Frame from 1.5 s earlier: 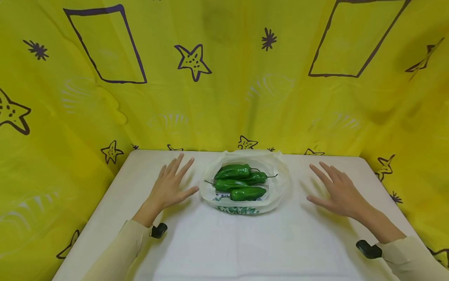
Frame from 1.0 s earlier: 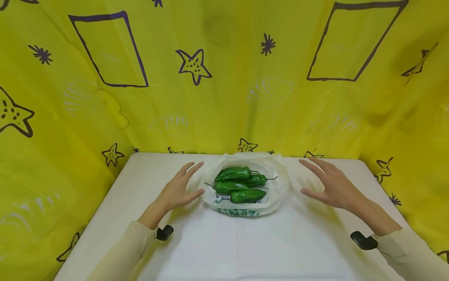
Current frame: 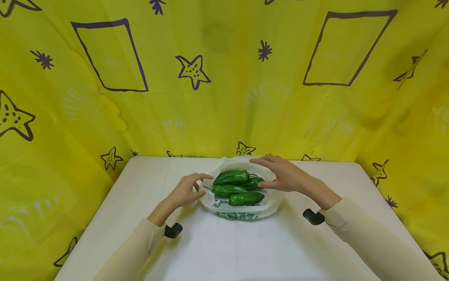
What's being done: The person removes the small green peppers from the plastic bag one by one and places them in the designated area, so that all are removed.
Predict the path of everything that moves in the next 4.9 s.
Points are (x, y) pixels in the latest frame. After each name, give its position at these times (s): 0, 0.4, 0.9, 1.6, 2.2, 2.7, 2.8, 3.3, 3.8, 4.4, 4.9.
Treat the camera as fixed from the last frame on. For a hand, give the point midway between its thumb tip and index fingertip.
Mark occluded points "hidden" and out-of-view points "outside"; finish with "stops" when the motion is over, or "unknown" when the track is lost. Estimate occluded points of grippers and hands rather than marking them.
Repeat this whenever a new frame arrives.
green pepper: (233, 176) (233, 176) (232, 177) (230, 179) (231, 177) (237, 172) (240, 170) (253, 163) (267, 158) (285, 158) (300, 162)
right hand: (259, 174) (243, 176) (235, 178) (233, 181) (235, 178) (245, 173) (248, 172) (260, 164) (275, 160) (293, 161) (308, 164)

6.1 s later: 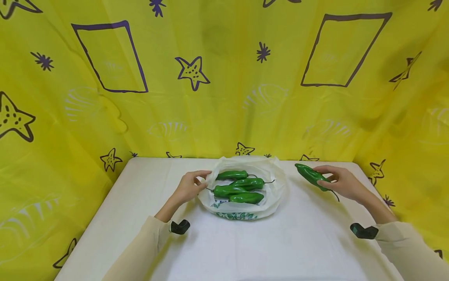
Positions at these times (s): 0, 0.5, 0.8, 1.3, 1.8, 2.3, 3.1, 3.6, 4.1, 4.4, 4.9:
green pepper: (312, 176) (314, 181) (314, 184) stops
right hand: (319, 177) (321, 182) (320, 184) (319, 185) (320, 184) (320, 185) (322, 185) (323, 184) (323, 180) (321, 176) (318, 168)

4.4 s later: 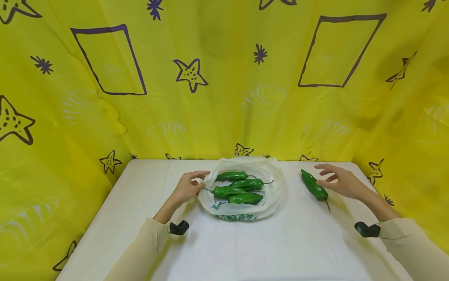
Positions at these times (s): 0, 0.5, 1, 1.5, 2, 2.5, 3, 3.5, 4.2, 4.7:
right hand: (319, 176) (316, 167) (305, 163) (286, 160) (263, 163) (243, 172) (231, 181) (226, 186) (222, 192) (222, 194)

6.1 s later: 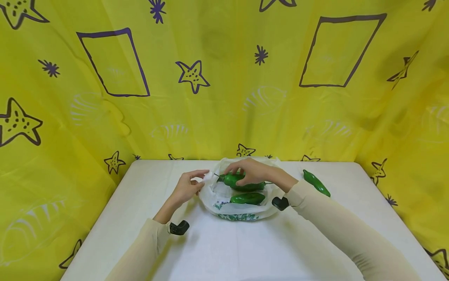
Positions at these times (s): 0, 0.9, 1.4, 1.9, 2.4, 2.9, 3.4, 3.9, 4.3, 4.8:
green pepper: (239, 182) (251, 170) (264, 165) (277, 165) (289, 162) (303, 162) (318, 166) (329, 172) (333, 177) (336, 184)
right hand: (234, 180) (245, 167) (259, 161) (273, 159) (287, 156) (303, 155) (319, 157) (330, 161) (334, 166) (336, 174)

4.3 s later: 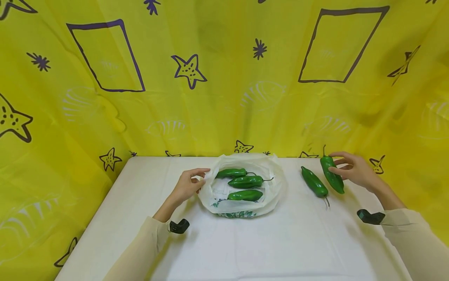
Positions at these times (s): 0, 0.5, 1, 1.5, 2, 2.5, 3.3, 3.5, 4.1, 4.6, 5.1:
green pepper: (332, 174) (334, 181) (333, 184) stops
right hand: (333, 163) (334, 171) (333, 174) (331, 176) (331, 176) (333, 176) (332, 169) (327, 165) (313, 160) (302, 161) (289, 163)

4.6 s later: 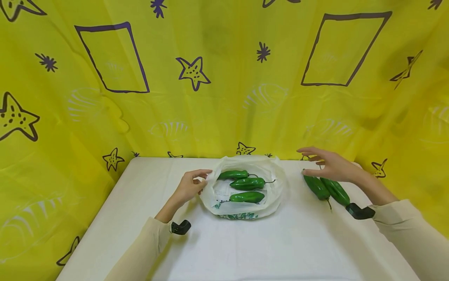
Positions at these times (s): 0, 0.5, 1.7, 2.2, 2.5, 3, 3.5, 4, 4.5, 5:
right hand: (304, 163) (292, 165) (258, 179) (246, 187) (244, 191) (243, 197) (242, 201) (241, 201) (240, 200) (240, 194)

